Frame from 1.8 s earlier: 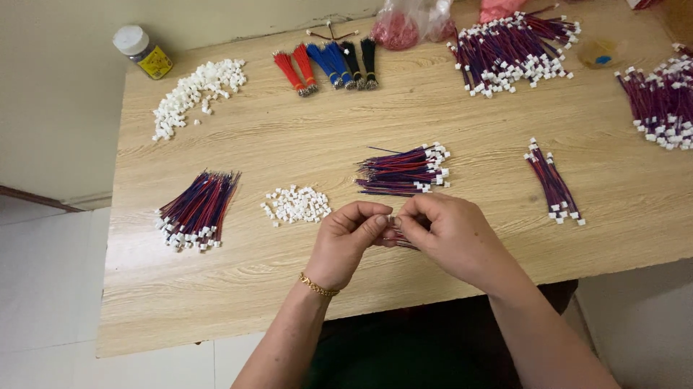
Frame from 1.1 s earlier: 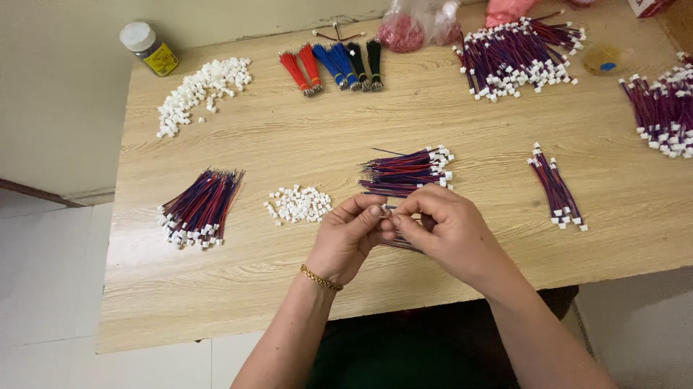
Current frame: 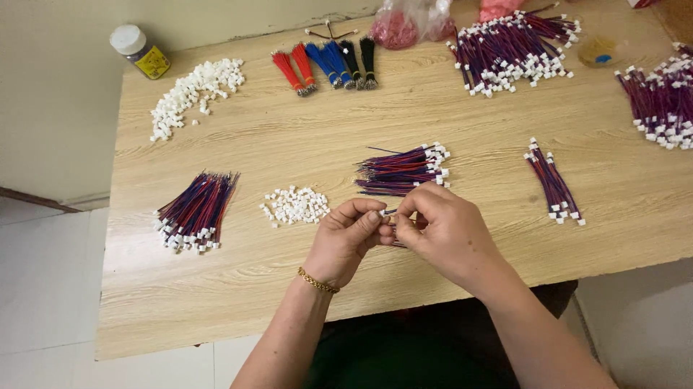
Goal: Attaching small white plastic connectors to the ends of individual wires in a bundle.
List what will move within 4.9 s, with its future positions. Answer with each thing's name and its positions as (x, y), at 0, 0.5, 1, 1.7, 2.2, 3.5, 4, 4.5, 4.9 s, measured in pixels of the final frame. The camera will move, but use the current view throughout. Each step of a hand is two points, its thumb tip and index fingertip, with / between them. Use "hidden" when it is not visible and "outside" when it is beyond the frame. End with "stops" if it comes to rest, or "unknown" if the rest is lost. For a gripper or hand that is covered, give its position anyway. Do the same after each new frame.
red and blue wire lead: hidden hidden (391, 196) (382, 194) (404, 210) (387, 209) (385, 211) (390, 201) (395, 205)
left hand: (377, 214)/(383, 206) (380, 224)/(382, 218) (364, 227)/(366, 216) (372, 227)/(375, 217) (404, 210)/(404, 193) (378, 211)/(386, 211) (382, 215)/(383, 212) (315, 200)/(317, 192) (319, 205)/(320, 196)
right hand: (401, 217)/(403, 222) (386, 227)/(391, 225) (425, 207)/(434, 196) (405, 201)/(413, 190) (410, 217)/(412, 209) (396, 215)/(393, 214) (396, 216)/(388, 207) (398, 208)/(392, 208) (404, 212)/(402, 211)

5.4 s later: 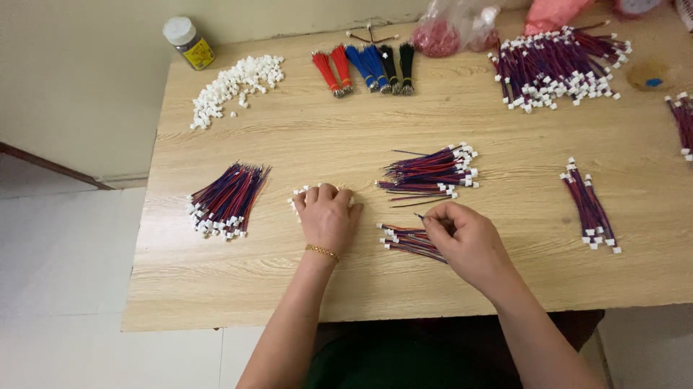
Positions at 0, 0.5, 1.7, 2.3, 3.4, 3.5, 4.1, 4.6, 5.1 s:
small white plastic connector: hidden (375, 186) (418, 206) (414, 203) (413, 214) (414, 214) (414, 217) (416, 210) (412, 209)
left hand: (353, 207)/(349, 198) (374, 195)/(370, 187) (416, 205)/(417, 203) (399, 199)/(408, 193) (407, 208)/(414, 203) (408, 209)/(414, 204) (410, 212)/(414, 207) (408, 205)/(413, 204) (402, 203)/(408, 201)
right hand: (429, 224)/(426, 223) (430, 210)/(430, 210) (437, 210)/(434, 213) (435, 213)/(437, 217) (432, 220)/(435, 225) (432, 222)/(434, 227) (433, 220)/(434, 224) stops

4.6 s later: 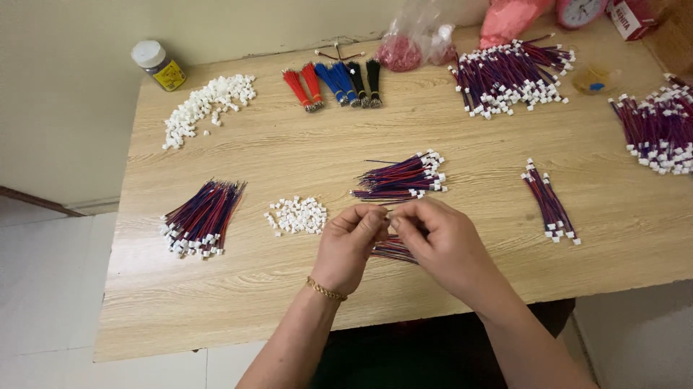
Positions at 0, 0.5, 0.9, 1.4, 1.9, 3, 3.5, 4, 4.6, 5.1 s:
small bundle of wires with connectors on both ends: (393, 250) (393, 250) (393, 250) (393, 250) (382, 240) (535, 191) stops
red and blue wire lead: (392, 203) (392, 203) (392, 203) (392, 203) (392, 203) (406, 210) (456, 200) (458, 201) (453, 211) (447, 208)
left hand: (379, 213)/(384, 211) (374, 211)/(380, 209) (376, 211)/(382, 211) (386, 214)/(387, 212) (367, 234)/(366, 230) (378, 218)/(377, 218) (429, 213)/(435, 214) (415, 204)/(417, 203) (425, 213)/(428, 213) (417, 205)/(419, 204)
right hand: (398, 222)/(393, 219) (397, 222)/(398, 227) (398, 224)/(401, 231) (397, 220)/(402, 224) (384, 253)/(383, 235) (428, 205)/(426, 203) (450, 203)/(446, 193) (470, 193)/(473, 180) (437, 214)/(432, 211) (442, 209)/(439, 211)

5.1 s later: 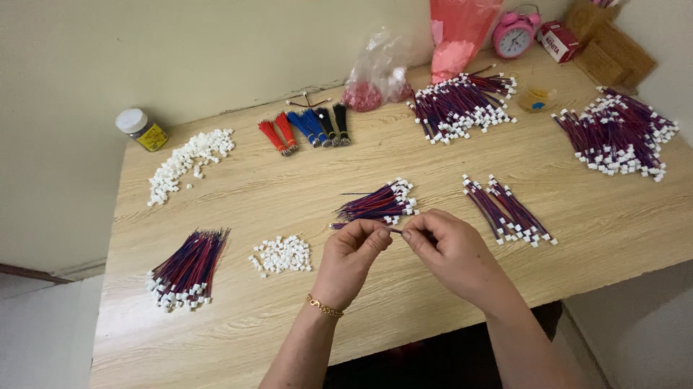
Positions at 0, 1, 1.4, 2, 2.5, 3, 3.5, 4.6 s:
red and blue wire lead: (395, 230) (387, 245) (385, 248) (392, 245) (391, 244) (391, 245) (385, 241) (382, 235)
small white plastic connector: hidden hidden (332, 241) (380, 235) (380, 238) (383, 240) (384, 240) (377, 236)
left hand: (386, 230)/(388, 229) (307, 275)/(308, 267) (333, 249)/(333, 243) (373, 235)/(380, 225) (373, 236)/(379, 229) (377, 240)/(380, 231) (378, 239)/(381, 232) (370, 234)/(374, 229)
right hand: (406, 232)/(404, 233) (396, 242)/(392, 243) (393, 244)/(391, 245) (399, 244)/(401, 247) (397, 245)/(400, 250) (397, 247)/(402, 252) (390, 241)/(390, 245) (391, 237)/(393, 243)

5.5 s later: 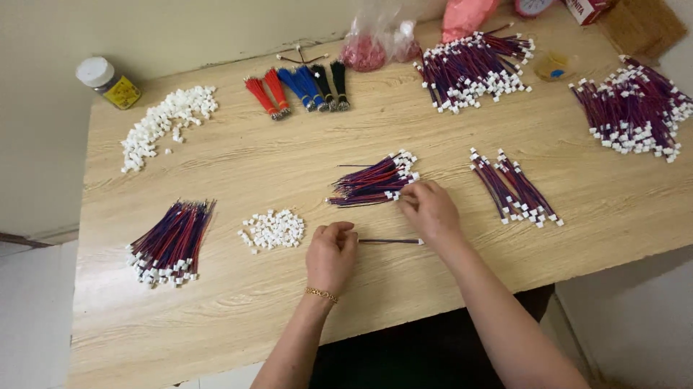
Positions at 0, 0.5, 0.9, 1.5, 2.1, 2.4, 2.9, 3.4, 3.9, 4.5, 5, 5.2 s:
red and blue wire lead: (366, 204) (360, 207) (373, 207) (399, 208) (410, 201) (386, 218) (384, 215) (379, 217) (376, 218) (370, 227) (380, 228) (379, 229)
left hand: (353, 237)/(351, 229) (356, 228)/(356, 219) (360, 218)/(363, 209) (403, 212)/(409, 205) (368, 212)/(370, 213) (381, 219)/(384, 215) (377, 217)/(379, 214) (372, 217)/(372, 214) (368, 219)/(366, 215) (260, 257)/(247, 258) (261, 234)/(234, 223) (293, 227)/(260, 203)
right hand: (401, 207)/(403, 193) (390, 205)/(392, 198) (390, 205)/(392, 195) (406, 209)/(408, 184) (426, 197)/(434, 182) (393, 221)/(388, 220) (396, 219)/(394, 220) (386, 218)/(382, 214) (383, 224)/(383, 221) (375, 227)/(375, 229) (385, 234)/(384, 235) (383, 233)/(384, 236)

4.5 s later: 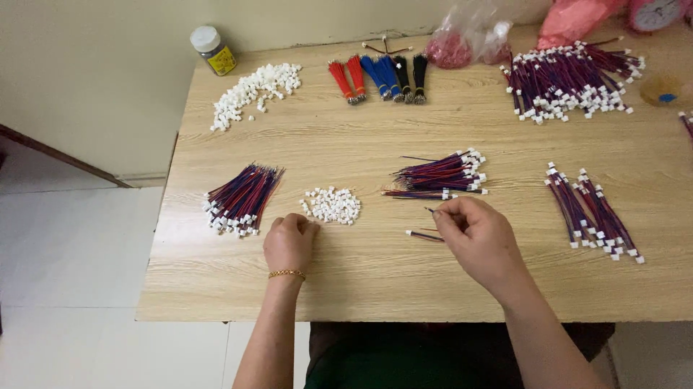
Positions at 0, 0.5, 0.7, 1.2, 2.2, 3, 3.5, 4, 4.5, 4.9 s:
pile of small white connectors: (331, 205) (331, 205) (343, 204) (383, 209) (414, 208) stops
red and blue wire lead: (433, 214) (445, 216) (444, 217) (444, 219) (460, 216) (455, 216) (466, 204) (466, 210) (454, 216) (455, 219)
small white plastic connector: hidden hidden hidden hidden hidden (447, 215) (451, 200) (438, 203) (442, 214) (443, 218)
left hand: (314, 226)/(302, 224) (321, 204)/(300, 189) (353, 203)/(325, 176) (397, 218)/(381, 181) (399, 205)/(402, 199) (443, 212)/(447, 213) (446, 204)/(448, 192) (432, 196)/(438, 196) (434, 200)/(448, 206) (439, 202)/(450, 210)
right hand: (439, 215)/(439, 217) (449, 222)/(448, 223) (448, 221)/(447, 224) (449, 220)/(449, 223) (466, 220)/(466, 221) (465, 219)/(462, 219) (474, 215)/(470, 216) (475, 217)/(473, 218) (466, 220)/(469, 225) (467, 222)/(470, 227)

